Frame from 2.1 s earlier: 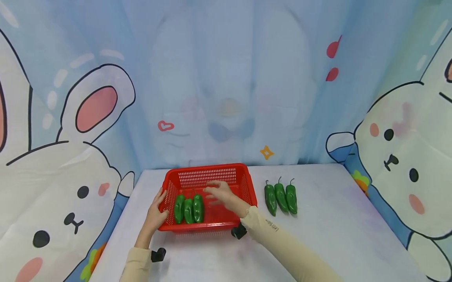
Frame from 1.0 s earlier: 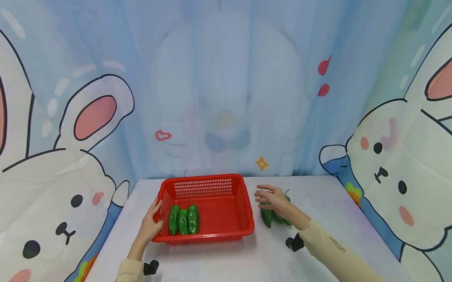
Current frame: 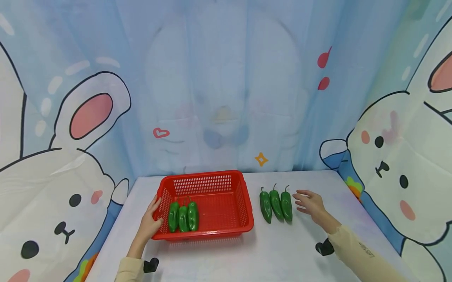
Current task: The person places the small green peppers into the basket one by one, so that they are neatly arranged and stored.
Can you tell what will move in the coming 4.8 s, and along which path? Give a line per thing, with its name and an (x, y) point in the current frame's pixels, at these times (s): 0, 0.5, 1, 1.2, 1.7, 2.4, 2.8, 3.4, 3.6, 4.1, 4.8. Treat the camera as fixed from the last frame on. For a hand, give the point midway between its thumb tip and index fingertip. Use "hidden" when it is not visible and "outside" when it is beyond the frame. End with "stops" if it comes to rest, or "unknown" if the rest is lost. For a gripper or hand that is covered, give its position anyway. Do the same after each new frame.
small green pepper: (287, 206) (287, 206) (286, 204) (286, 204) (284, 203) (286, 202) (287, 193) (277, 185) (274, 183) (266, 181) (240, 183)
right hand: (306, 192) (303, 199) (298, 198) (297, 199) (299, 200) (301, 199) (302, 191) (293, 182) (290, 181) (281, 179) (257, 180)

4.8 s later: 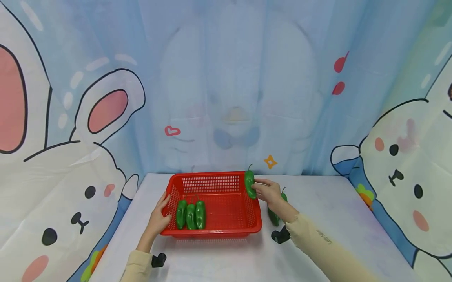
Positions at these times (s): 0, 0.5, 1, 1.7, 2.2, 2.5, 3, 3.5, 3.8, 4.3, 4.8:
small green pepper: (250, 184) (235, 190) (223, 194) (214, 203) (212, 210) stops
right hand: (266, 182) (251, 187) (239, 190) (230, 199) (227, 205) (226, 206) (226, 206) (226, 207) (227, 201) (227, 190) (239, 182)

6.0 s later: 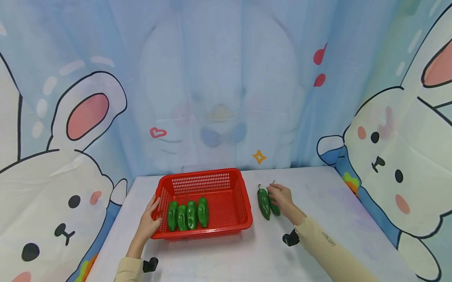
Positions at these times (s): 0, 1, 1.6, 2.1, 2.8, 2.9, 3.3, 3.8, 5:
small green pepper: (273, 204) (273, 204) (274, 200) (273, 200) (274, 194) (275, 193) (276, 185) (264, 181) (220, 192)
right hand: (280, 185) (289, 190) (288, 195) (286, 197) unknown

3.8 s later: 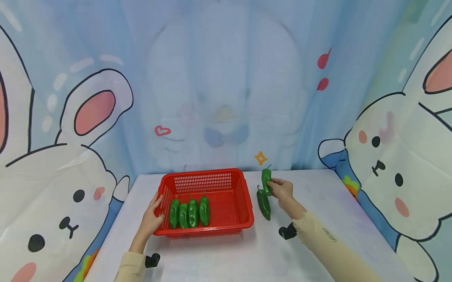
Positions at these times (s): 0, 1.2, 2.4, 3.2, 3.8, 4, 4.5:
small green pepper: (266, 181) (222, 191) (216, 207) stops
right hand: (281, 180) (237, 187) (230, 204) (227, 203) (228, 199) (228, 194) (230, 183)

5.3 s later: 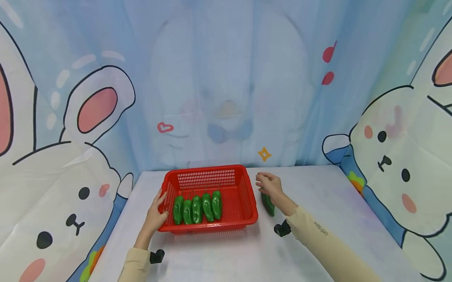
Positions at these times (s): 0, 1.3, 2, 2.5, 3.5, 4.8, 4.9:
small green pepper: (268, 203) (267, 199) (267, 196) (261, 185) (237, 179) (220, 190) (220, 191)
right hand: (269, 173) (280, 195) (280, 191) (276, 181) (252, 175) (235, 185) (235, 187)

